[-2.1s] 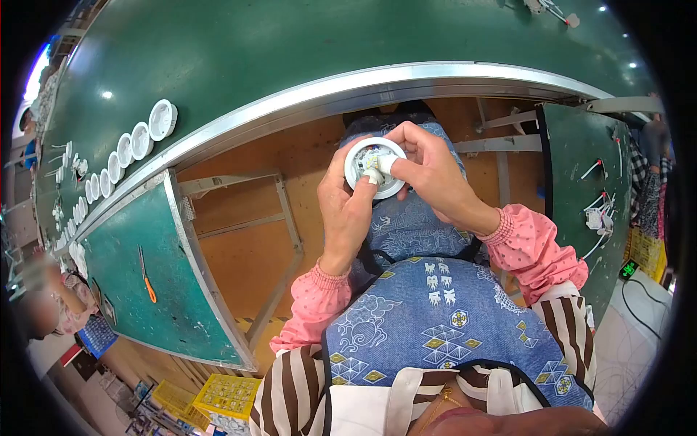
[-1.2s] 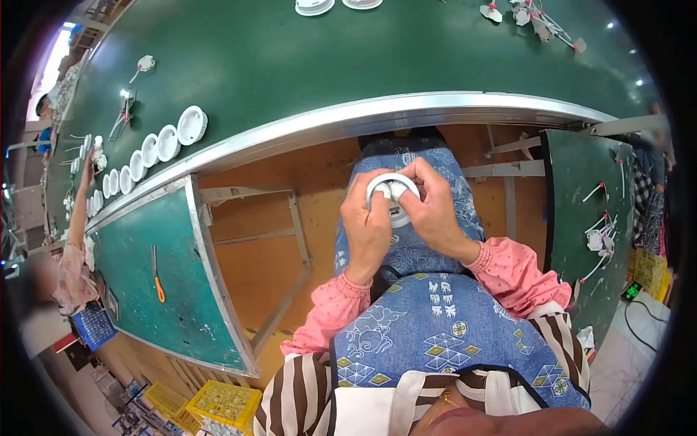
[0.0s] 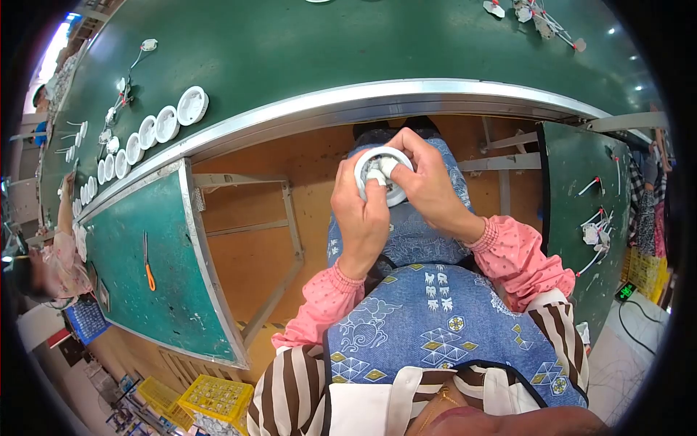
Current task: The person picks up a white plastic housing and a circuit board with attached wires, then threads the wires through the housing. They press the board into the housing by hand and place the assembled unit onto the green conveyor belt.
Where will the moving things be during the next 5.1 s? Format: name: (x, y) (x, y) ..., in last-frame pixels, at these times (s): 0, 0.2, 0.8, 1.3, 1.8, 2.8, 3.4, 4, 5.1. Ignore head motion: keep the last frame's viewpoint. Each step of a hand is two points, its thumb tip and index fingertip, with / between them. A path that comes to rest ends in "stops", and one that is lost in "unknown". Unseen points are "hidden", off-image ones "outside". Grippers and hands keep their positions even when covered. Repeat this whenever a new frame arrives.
white round housing with wired circuit board: (383, 177) (379, 175) (378, 164) (382, 160) (393, 165) (389, 207) (399, 206) (404, 211) outside
left hand: (371, 180)/(374, 156) (367, 174)/(372, 156) (363, 165)/(361, 133) (357, 170)/(364, 149) (357, 166)/(372, 157) (346, 138)/(368, 164) (406, 194)/(412, 196) (403, 188)/(400, 193) (244, 1)/outside
right hand: (388, 166)/(386, 159) (385, 165)/(383, 159) (384, 152)/(379, 145) (391, 159)/(374, 135) (404, 141)/(374, 149) (380, 150)/(364, 196) (394, 158)/(383, 193) (411, 169)/(405, 211) (417, 119)/(389, 135)

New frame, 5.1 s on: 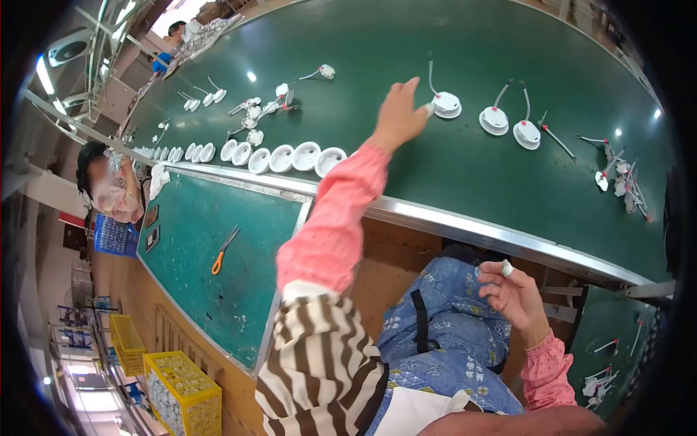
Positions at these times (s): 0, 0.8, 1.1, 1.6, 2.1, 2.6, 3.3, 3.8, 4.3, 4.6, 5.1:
white round plastic housing: (330, 162) (379, 168) (421, 167) (563, 219) (647, 270) stops
white round plastic housing: (306, 157) (354, 165) (375, 170) (585, 220) (643, 241) stops
white round plastic housing: (282, 159) (282, 159) (362, 154) (583, 217) (635, 235) stops
white round plastic housing: (259, 161) (310, 166) (334, 168) (564, 223) (619, 229) (618, 235) stops
circuit board with white wire: (601, 181) (601, 181) (601, 181) (601, 181) (601, 181) (601, 181) (602, 192) (613, 177) (604, 165) stops
circuit board with white wire: hidden hidden hidden hidden hidden hidden hidden hidden (313, 106) (373, 107) (512, 256)
left hand: (428, 107)/(413, 79) (311, 172)/(316, 141) (352, 173)/(357, 140) (574, 233)/(580, 196) (619, 242)/(626, 212) (599, 241)/(609, 220) (520, 234)/(527, 229) (487, 240)/(497, 233) (310, 115)/(309, 108) (364, 116)/(365, 110) (494, 275)/(508, 264)
right hand: (508, 264)/(485, 267) (346, 188)/(351, 156) (395, 188)/(395, 158) (587, 239)/(593, 206) (636, 253)/(646, 224) (627, 216)/(635, 195) (607, 178)/(610, 179) (621, 179)/(623, 167) (548, 254)/(545, 242) (530, 257)/(527, 247) (510, 265)/(507, 249)

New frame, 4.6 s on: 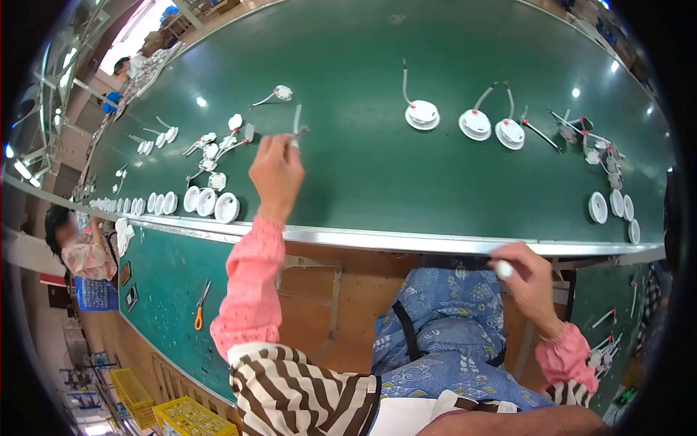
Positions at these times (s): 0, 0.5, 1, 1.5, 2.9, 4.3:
white round plastic housing: (227, 208) (227, 208) (227, 208) (227, 208) (239, 203) (484, 250)
circuit board with white wire: (297, 133) (480, 274) (507, 325) (502, 332) (508, 286) (541, 303)
left hand: (289, 145)/(290, 138) (463, 295)/(476, 283) (493, 330)/(491, 338) (482, 328)/(493, 328) (232, 221)/(236, 186) (471, 275)/(487, 221)
right hand: (502, 269)/(496, 259) (478, 287)/(473, 266) (517, 355)/(537, 308) (512, 334)/(504, 332) (510, 289)/(502, 280) (545, 303)/(540, 298)

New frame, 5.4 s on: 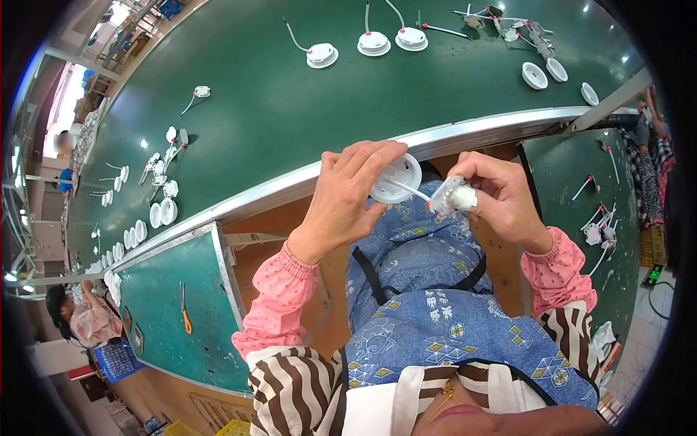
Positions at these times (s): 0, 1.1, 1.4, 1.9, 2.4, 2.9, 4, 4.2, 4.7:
white round plastic housing: (394, 178) (424, 195) (427, 198) (448, 200) (459, 219) (390, 226) (379, 209) (377, 206) (374, 213)
circuit board with white wire: (449, 197) (421, 203) (421, 209) (436, 212) hidden hidden hidden (396, 214) (393, 216)
left hand: (377, 202)/(400, 148) (413, 225)/(423, 164) (411, 226)/(424, 165) (415, 224)/(416, 189) (423, 244)/(428, 242) (399, 254)/(413, 247) (398, 243)/(391, 204) (386, 235)/(379, 201) (386, 225)/(374, 202)
right hand: (454, 200)/(448, 192) (441, 202)/(435, 190) (440, 211)/(432, 199) (455, 211)/(449, 204) (440, 252)/(420, 215) (423, 257)/(406, 227) (403, 236)/(381, 188) (424, 220)/(406, 184) (410, 212)/(408, 204)

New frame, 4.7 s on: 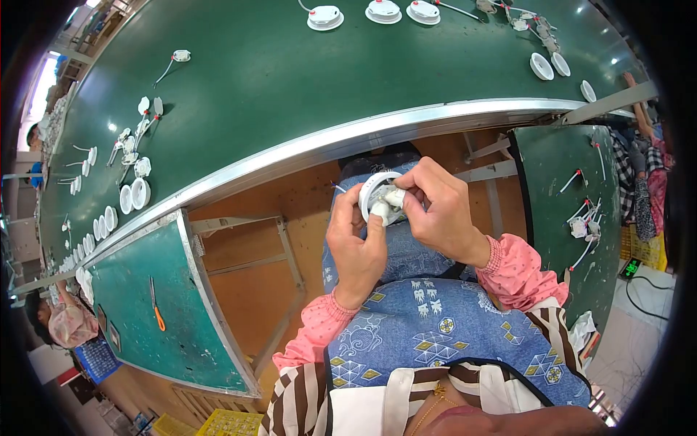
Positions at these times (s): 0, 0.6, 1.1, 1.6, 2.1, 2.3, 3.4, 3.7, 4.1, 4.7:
white round plastic housing: (384, 197) (390, 212) (386, 204) (384, 211) (380, 215) (379, 216) (379, 211) (375, 218) (375, 223) (364, 220)
circuit board with white wire: (388, 199) (390, 211) (387, 205) (385, 212) (381, 216) (381, 218) (380, 209) (375, 217) (376, 225) (365, 220)
left hand: (379, 209)/(366, 183) (382, 212)/(382, 193) (377, 207)/(373, 186) (376, 208)/(381, 191) (373, 209)/(377, 192) (375, 207)/(379, 193) (372, 211)/(370, 190) (364, 216)/(364, 200) (364, 219)/(366, 209) (351, 214)/(352, 199)
right hand: (407, 195)/(406, 187) (407, 206)/(393, 187) (409, 201)/(394, 181) (404, 211)/(387, 185) (397, 209)/(383, 187) (396, 211)/(382, 189) (391, 205)/(387, 196) (386, 210)/(382, 198) (383, 213)/(379, 205) (371, 209)/(365, 200)

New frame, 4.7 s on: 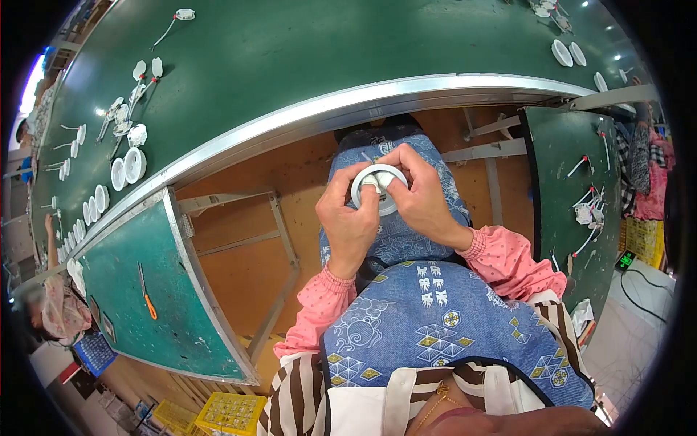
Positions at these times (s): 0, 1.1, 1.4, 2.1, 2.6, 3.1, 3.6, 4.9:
white round plastic housing: (379, 190) (378, 182) (381, 190) (383, 175) (412, 182) (412, 188) (378, 100) outside
circuit board with white wire: (380, 190) (377, 180) (383, 192) (382, 176) hidden hidden hidden hidden
circuit board with white wire: (185, 14) (185, 14) (185, 14) (185, 14) (185, 14) (185, 14) (185, 14) (464, 13)
left hand: (365, 183)/(366, 167) (369, 186)/(365, 172) (369, 186)/(369, 179) (345, 178)/(345, 152) (385, 193)/(387, 182) (370, 194)/(381, 186) (311, 108)/(322, 100) (396, 93)/(400, 88)
right hand: (387, 178)/(381, 169) (388, 176)/(381, 162) (388, 179)/(384, 171) (389, 167)/(382, 158) (394, 189)/(382, 149) (409, 159)/(393, 173) (447, 123)/(412, 88) (466, 95)/(435, 76)

